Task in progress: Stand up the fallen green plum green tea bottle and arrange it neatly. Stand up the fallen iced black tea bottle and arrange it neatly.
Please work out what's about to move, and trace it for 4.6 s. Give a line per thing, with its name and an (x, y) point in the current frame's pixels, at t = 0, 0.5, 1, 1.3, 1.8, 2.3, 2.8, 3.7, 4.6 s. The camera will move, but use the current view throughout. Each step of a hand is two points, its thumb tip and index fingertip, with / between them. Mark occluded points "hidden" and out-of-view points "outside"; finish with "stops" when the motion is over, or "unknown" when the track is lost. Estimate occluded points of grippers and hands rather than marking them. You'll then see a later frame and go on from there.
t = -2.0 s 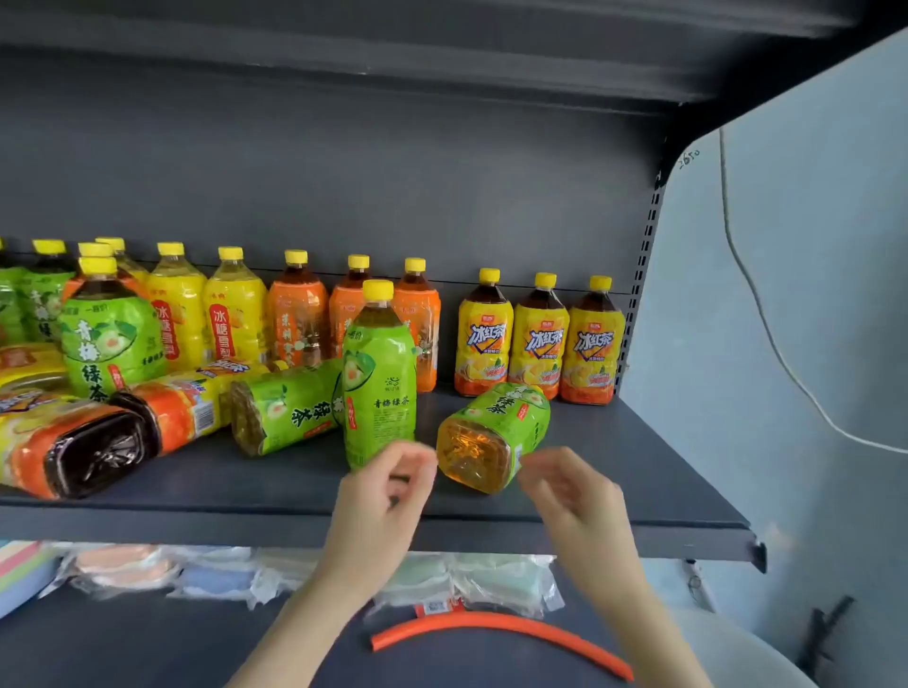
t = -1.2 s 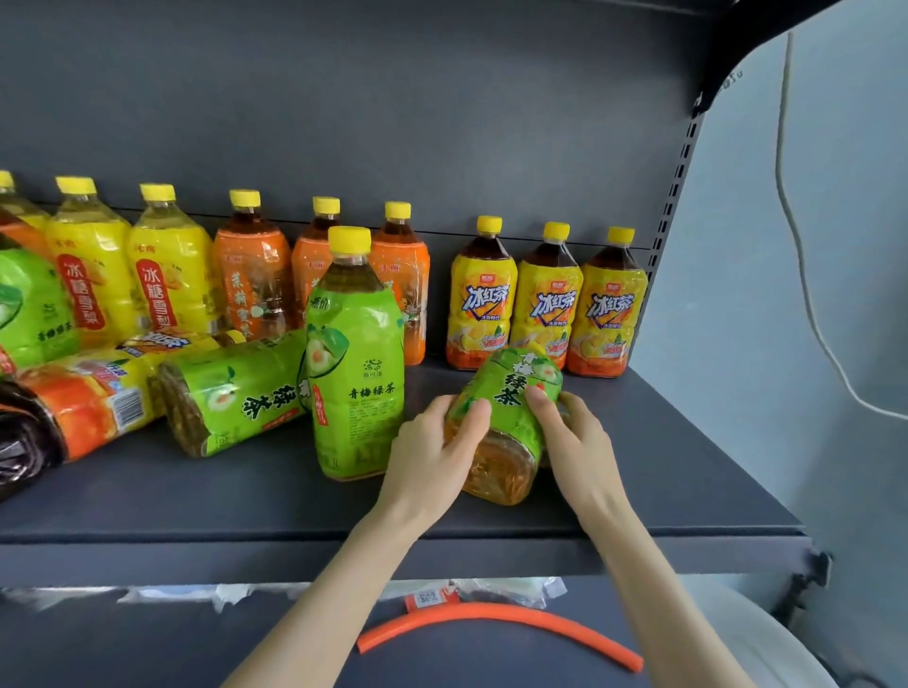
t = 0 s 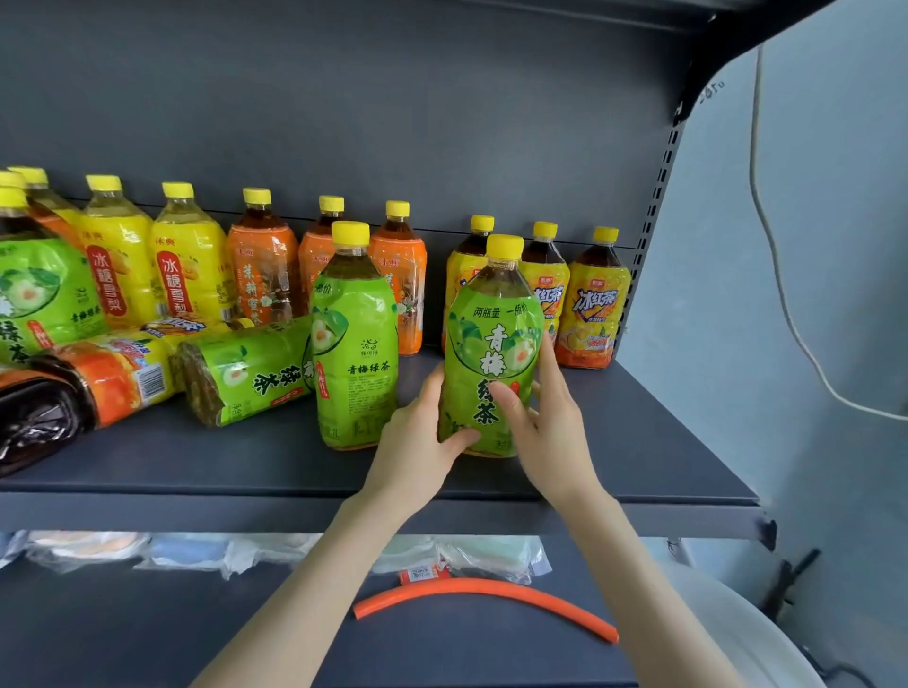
green plum green tea bottle: (251, 372) (251, 372) (251, 372) (249, 363) (236, 361) (205, 329) (207, 332) (258, 324) (258, 322)
left hand: (480, 427)/(449, 351) (344, 424)/(351, 413) (162, 379)/(165, 359) (210, 325)/(208, 311) (201, 348)/(202, 359) (169, 298)/(184, 299) (175, 320)/(202, 294) (223, 334)/(222, 295) (53, 338)/(58, 325)
right hand: (490, 380)/(538, 325) (448, 421)/(436, 417) (239, 395)/(236, 394) (241, 363)/(256, 371) (230, 350)/(265, 344) (183, 370)/(255, 322) (179, 394)/(234, 344) (248, 393)/(306, 333) (109, 351)/(151, 357)

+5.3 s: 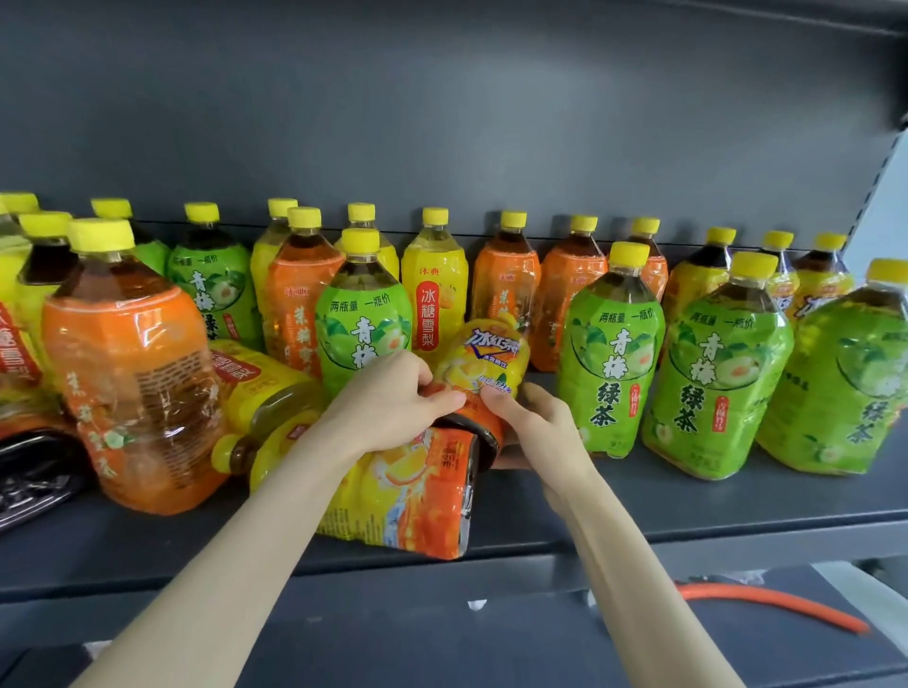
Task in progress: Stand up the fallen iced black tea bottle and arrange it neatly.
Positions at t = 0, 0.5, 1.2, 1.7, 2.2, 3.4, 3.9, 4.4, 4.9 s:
iced black tea bottle: (478, 376) (492, 311) (487, 352) (488, 348) (499, 314) stops
iced black tea bottle: (372, 487) (372, 487) (372, 487) (372, 487) (373, 486) (456, 410) (470, 397) (464, 396) (464, 392)
left hand: (466, 391)/(428, 402) (518, 274)/(473, 250) (501, 346)/(460, 280) (490, 341)/(447, 275) (376, 446)/(346, 427) (461, 387)/(383, 327) (475, 389)/(440, 325) (458, 400)/(439, 343) (360, 459)/(375, 462)
right hand: (479, 386)/(483, 386) (500, 376)/(534, 304) (490, 420)/(532, 327) (498, 405)/(529, 333) (431, 432)/(432, 419) (491, 485)/(521, 428) (465, 491)/(505, 406) (456, 487)/(502, 403) (473, 481)/(471, 476)

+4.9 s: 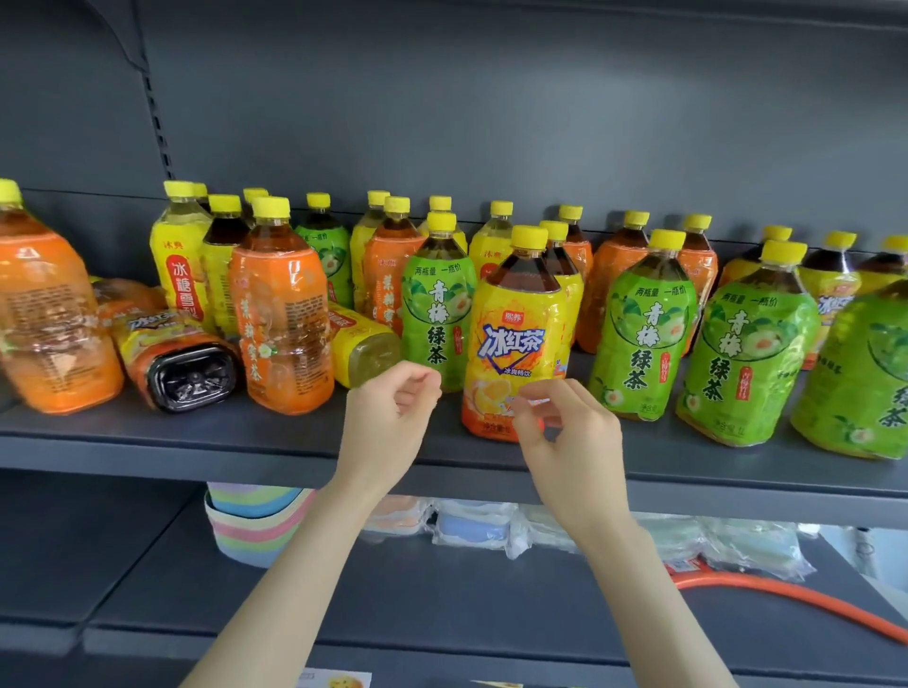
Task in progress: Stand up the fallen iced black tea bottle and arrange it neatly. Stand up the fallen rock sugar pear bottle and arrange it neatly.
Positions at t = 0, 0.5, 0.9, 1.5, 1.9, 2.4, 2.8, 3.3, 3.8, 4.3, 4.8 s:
rock sugar pear bottle: (360, 346) (360, 346) (360, 346) (352, 351) (350, 365) (353, 366) (347, 347) (363, 329) (377, 326) (372, 320) (373, 318)
orange jasmine honey tea bottle: (281, 315) (281, 315) (285, 311) (274, 306) (267, 308) (263, 307) (255, 304) stops
left hand: (435, 375)/(445, 379) (240, 378)/(250, 382) (276, 289)/(242, 248) (281, 294)/(231, 249) (273, 293)/(226, 251) (274, 296)/(209, 254) (315, 343)/(335, 374) (351, 285)/(371, 302) (357, 324)/(374, 286) (346, 314)/(356, 282) (343, 327)/(344, 291)
right hand: (518, 400)/(516, 397) (333, 387)/(327, 386) (338, 342)/(344, 338) (334, 366)/(362, 328) (337, 391)/(375, 353) (336, 365)/(399, 339) (344, 357)/(406, 336) (348, 384)/(414, 344) (349, 393)/(410, 332) (353, 395)/(405, 327) (358, 393)/(416, 324)

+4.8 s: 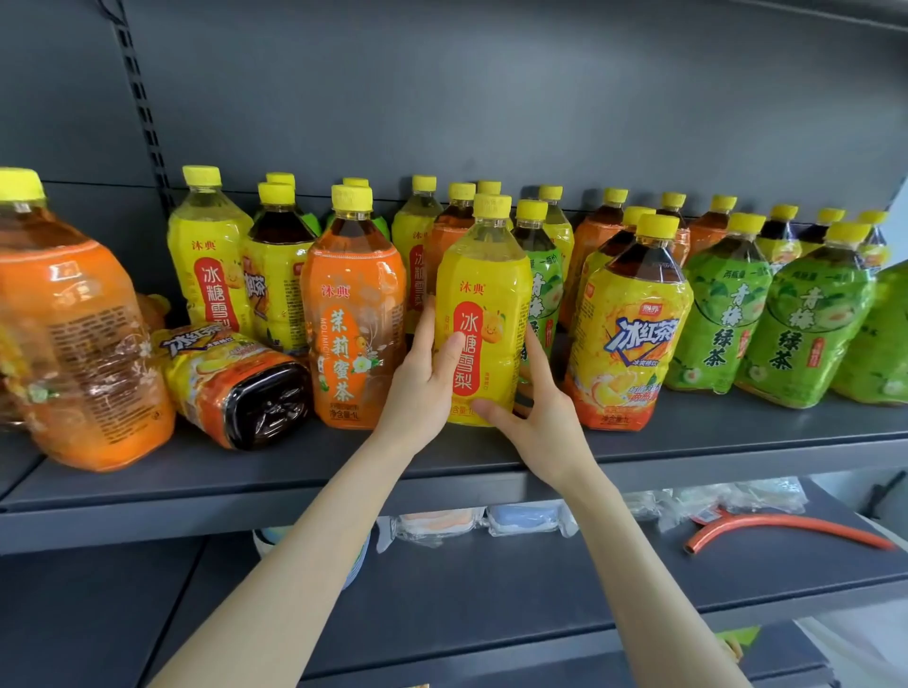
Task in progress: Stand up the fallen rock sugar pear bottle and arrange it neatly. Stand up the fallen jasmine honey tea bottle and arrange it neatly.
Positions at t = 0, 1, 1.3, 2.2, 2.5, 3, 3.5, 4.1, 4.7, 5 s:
orange jasmine honey tea bottle: (74, 333) (74, 333) (70, 331) (58, 332) (54, 332) (48, 334) (86, 319) (124, 296) stops
iced black tea bottle: (231, 384) (231, 384) (221, 388) (228, 398) (230, 413) (225, 404) (220, 363) (203, 342) (190, 334) (216, 342)
left hand: (459, 331)/(440, 290) (81, 390)/(103, 394) (66, 371)/outside (53, 371)/outside (55, 373)/outside (54, 373)/outside (119, 356)/(37, 324) (123, 293)/(168, 309) (138, 322)/(164, 269) (168, 337)/(163, 265)
right hand: (473, 399)/(524, 321) (253, 385)/(251, 380) (182, 378)/(211, 356) (160, 417)/(245, 351) (144, 423)/(292, 369) (178, 437)/(279, 386) (171, 423)/(292, 384) (160, 420)/(284, 372) (126, 440)/(240, 337) (197, 430)/(267, 353)

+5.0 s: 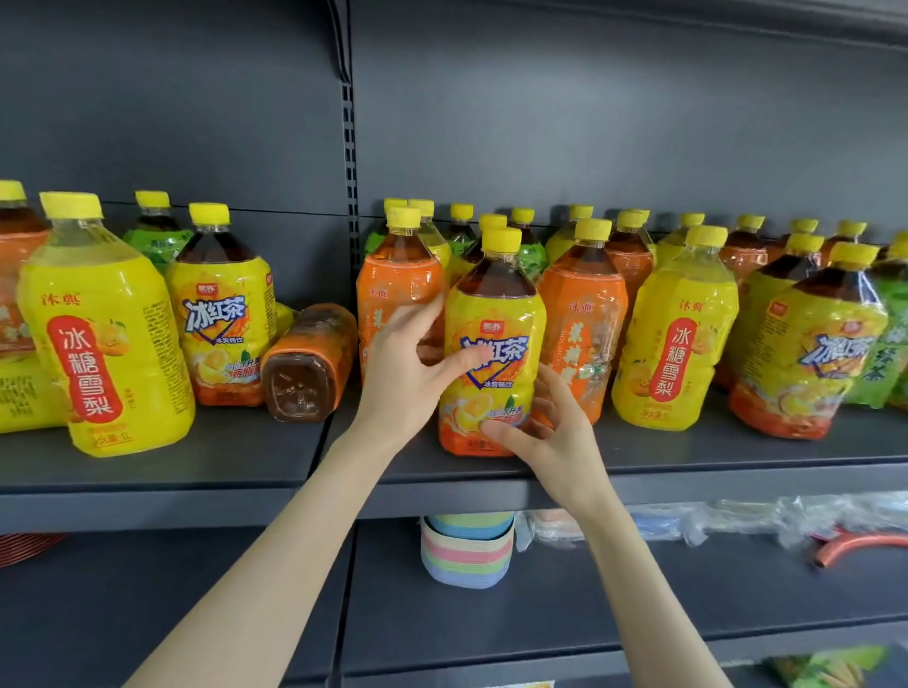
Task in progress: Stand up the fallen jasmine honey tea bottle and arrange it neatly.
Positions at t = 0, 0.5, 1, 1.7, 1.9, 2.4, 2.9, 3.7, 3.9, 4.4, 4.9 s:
orange jasmine honey tea bottle: (309, 362) (309, 362) (309, 362) (297, 356) (281, 372) (276, 382) (281, 334) (300, 323) (308, 320) stops
left hand: (490, 343)/(457, 285) (468, 357)/(442, 317) (392, 388)/(394, 376) (274, 351)/(277, 357) (243, 343)/(252, 372) (255, 357)/(273, 360) (278, 356)/(273, 323) (264, 364)/(264, 316) (280, 362)/(271, 314) (276, 357)/(266, 313) (256, 367)/(261, 346)
right hand: (480, 422)/(516, 359) (481, 408)/(524, 375) (496, 420)/(499, 409) (313, 371)/(314, 367) (326, 362)/(322, 388) (296, 369)/(313, 367) (275, 418)/(340, 326) (305, 405)/(349, 329) (309, 404)/(352, 327) (324, 403)/(362, 334) (323, 397)/(348, 356)

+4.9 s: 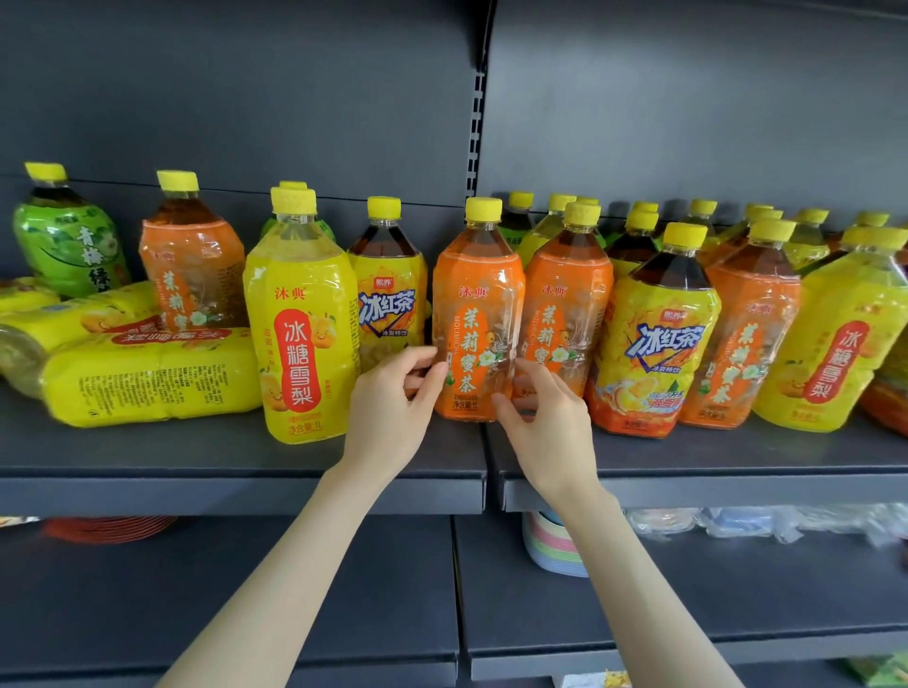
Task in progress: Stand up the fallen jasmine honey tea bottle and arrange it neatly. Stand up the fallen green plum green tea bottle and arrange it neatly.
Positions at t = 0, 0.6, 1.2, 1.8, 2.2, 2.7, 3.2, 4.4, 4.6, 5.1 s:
rock sugar pear bottle: (302, 323) (302, 323) (304, 325) (289, 325) (212, 314) (175, 308) (188, 303) stops
rock sugar pear bottle: (152, 374) (152, 374) (166, 369) (117, 376) (17, 384) outside stops
rock sugar pear bottle: (370, 326) (370, 326) (370, 326) (370, 326) (370, 326) (370, 326) (370, 326) (342, 337) (338, 345) (329, 371)
left hand: (443, 361)/(437, 340) (222, 347)/(227, 349) (201, 375)/(188, 332) (154, 382)/(147, 322) (71, 385)/(52, 328) (155, 275)/(119, 236) (195, 275)/(114, 230) (334, 362)/(287, 319) (334, 390)/(281, 360) (254, 356)/(260, 391)
right hand: (495, 391)/(513, 351) (358, 360)/(365, 350) (241, 340)/(327, 320) (238, 342)/(303, 329) (143, 331)/(231, 322) (244, 318)/(292, 304) (353, 317)/(382, 247) (383, 326)/(396, 263) (382, 323)/(396, 262) (333, 346)/(335, 360)

